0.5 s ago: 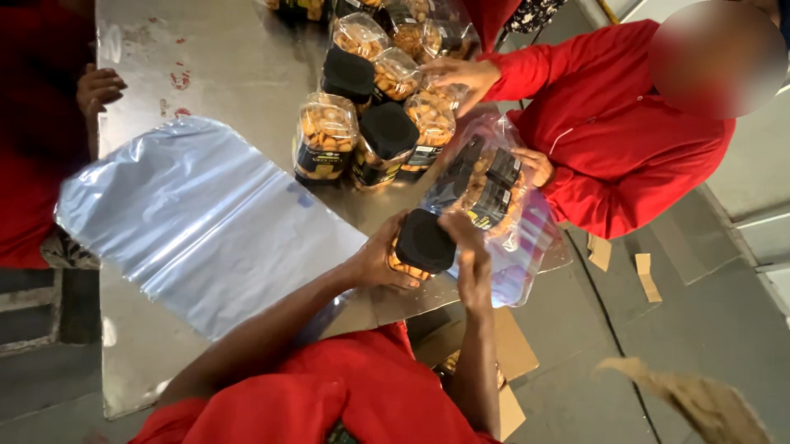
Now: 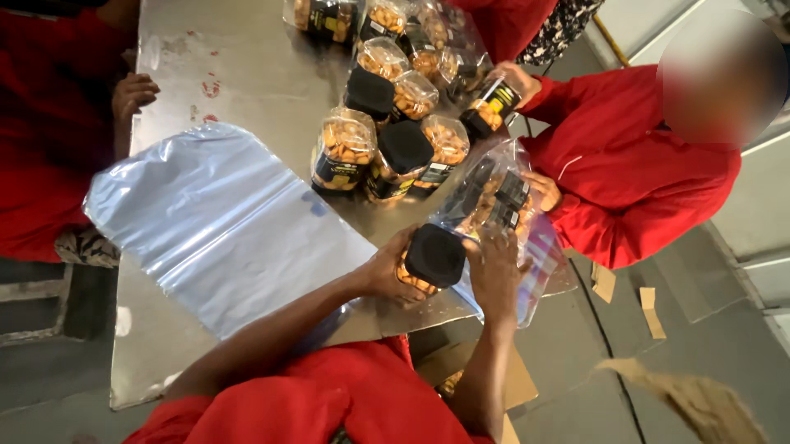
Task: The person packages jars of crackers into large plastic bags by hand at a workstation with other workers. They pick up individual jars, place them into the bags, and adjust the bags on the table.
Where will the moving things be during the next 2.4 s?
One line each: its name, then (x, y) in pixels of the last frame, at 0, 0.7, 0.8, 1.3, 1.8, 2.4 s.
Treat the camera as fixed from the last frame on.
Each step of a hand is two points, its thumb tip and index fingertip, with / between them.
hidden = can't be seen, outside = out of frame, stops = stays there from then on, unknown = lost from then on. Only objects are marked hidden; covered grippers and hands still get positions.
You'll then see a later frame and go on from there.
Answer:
cracker jar with black lid: (430, 260) (433, 253) (432, 254) (421, 253) (363, 231) (344, 241)
left hand: (422, 298)/(422, 222) (421, 293)/(417, 217) (410, 291)/(410, 224) (310, 333)/(303, 314) (306, 331)/(298, 316) (309, 314)/(309, 302)
right hand: (454, 245)/(466, 223) (454, 288)/(472, 251) (450, 297)/(468, 255) (402, 289)/(430, 246) (336, 271)/(357, 236) (328, 282)/(362, 229)

